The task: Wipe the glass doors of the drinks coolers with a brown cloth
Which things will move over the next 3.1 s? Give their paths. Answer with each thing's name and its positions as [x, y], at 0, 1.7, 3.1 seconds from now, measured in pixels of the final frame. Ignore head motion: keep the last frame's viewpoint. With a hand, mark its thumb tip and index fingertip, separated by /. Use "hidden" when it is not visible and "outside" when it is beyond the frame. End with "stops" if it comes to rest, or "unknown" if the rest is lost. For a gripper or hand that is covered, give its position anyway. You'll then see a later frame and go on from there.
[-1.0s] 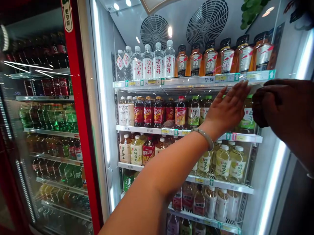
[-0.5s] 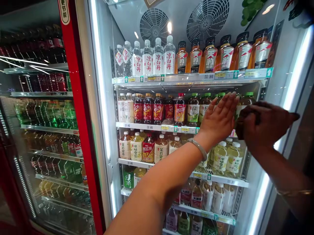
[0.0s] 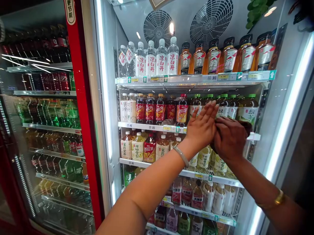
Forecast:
brown cloth: [239, 129] [143, 146] [105, 144]
white-framed glass cooler door: [194, 124] [194, 124] [122, 137]
left hand: [213, 122]/[217, 106] [134, 137]/[133, 123] [97, 162]/[94, 147]
right hand: [221, 128]/[217, 120] [137, 143]/[137, 140] [95, 150]/[91, 146]

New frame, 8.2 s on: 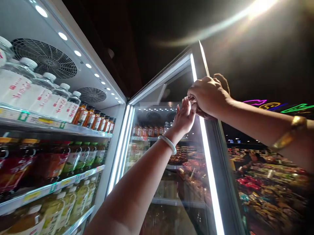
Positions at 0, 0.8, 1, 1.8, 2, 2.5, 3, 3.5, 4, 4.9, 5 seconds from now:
brown cloth: [212, 95] [188, 120] [186, 121] [179, 123] [174, 125] [176, 144] [171, 144] [167, 145] [161, 142] [158, 149] [155, 155]
white-framed glass cooler door: [174, 150] [185, 156] [166, 168] stops
left hand: [195, 105]/[192, 99] [178, 120]/[179, 109] [178, 122]/[179, 110] [167, 136]/[171, 124] [169, 137]/[170, 125] [168, 143]/[170, 132] [160, 146]/[161, 136] [155, 148]/[158, 139] [151, 152]/[152, 143] [149, 152]/[152, 145] [146, 153]/[148, 145]
right hand: [190, 100]/[192, 98] [179, 124]/[175, 118] unknown

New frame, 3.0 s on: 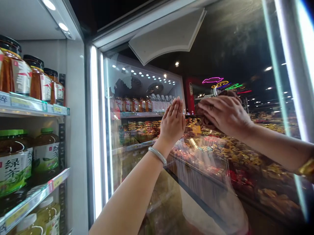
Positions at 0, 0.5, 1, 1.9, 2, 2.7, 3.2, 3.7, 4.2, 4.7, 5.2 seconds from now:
brown cloth: [220, 106] [206, 110] [188, 109] [176, 122] [173, 131] [159, 126] [140, 138] [143, 159] [159, 173] [182, 175] [199, 178]
left hand: [185, 116]/[183, 101] [174, 121]/[175, 107] [164, 127]/[164, 114] [157, 129]/[160, 118] [151, 131]/[153, 119] [143, 135]/[143, 123] [123, 141]/[124, 130] [126, 169]/[124, 156] [143, 180]/[140, 166] [161, 186]/[156, 171] [180, 194]/[173, 177]
right hand: [200, 114]/[191, 104] [191, 116]/[183, 105] [174, 115]/[170, 106] [165, 127]/[161, 117] [164, 134]/[156, 125] [149, 131]/[145, 122] [131, 145]/[126, 137] [132, 170]/[126, 164] [152, 180]/[140, 175] [172, 180]/[165, 171] [189, 184]/[187, 176]

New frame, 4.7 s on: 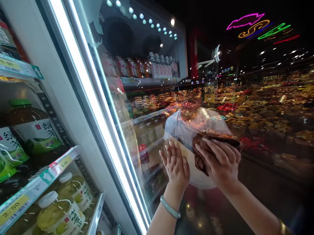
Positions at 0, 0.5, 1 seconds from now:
brown cloth: [213, 149] [239, 152] [256, 153]
left hand: [182, 158]/[176, 144] [206, 166]/[199, 150] [223, 171]/[219, 152]
right hand: [197, 152]/[190, 145] [220, 157]/[221, 150] [232, 159]/[233, 154]

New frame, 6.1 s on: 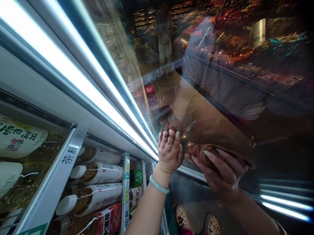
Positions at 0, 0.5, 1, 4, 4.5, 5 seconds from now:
brown cloth: [218, 155] [193, 143] hidden hidden hidden hidden
left hand: [179, 146]/[178, 136] [175, 152]/[170, 139] [181, 155]/[172, 144] outside outside outside
right hand: [192, 158]/[187, 157] [178, 155]/[170, 152] unknown

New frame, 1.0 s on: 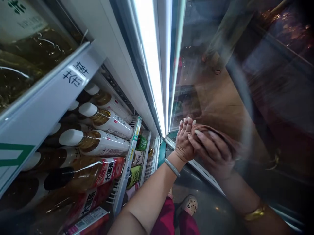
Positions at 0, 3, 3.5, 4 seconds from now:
left hand: [199, 140]/[195, 124] outside outside unknown

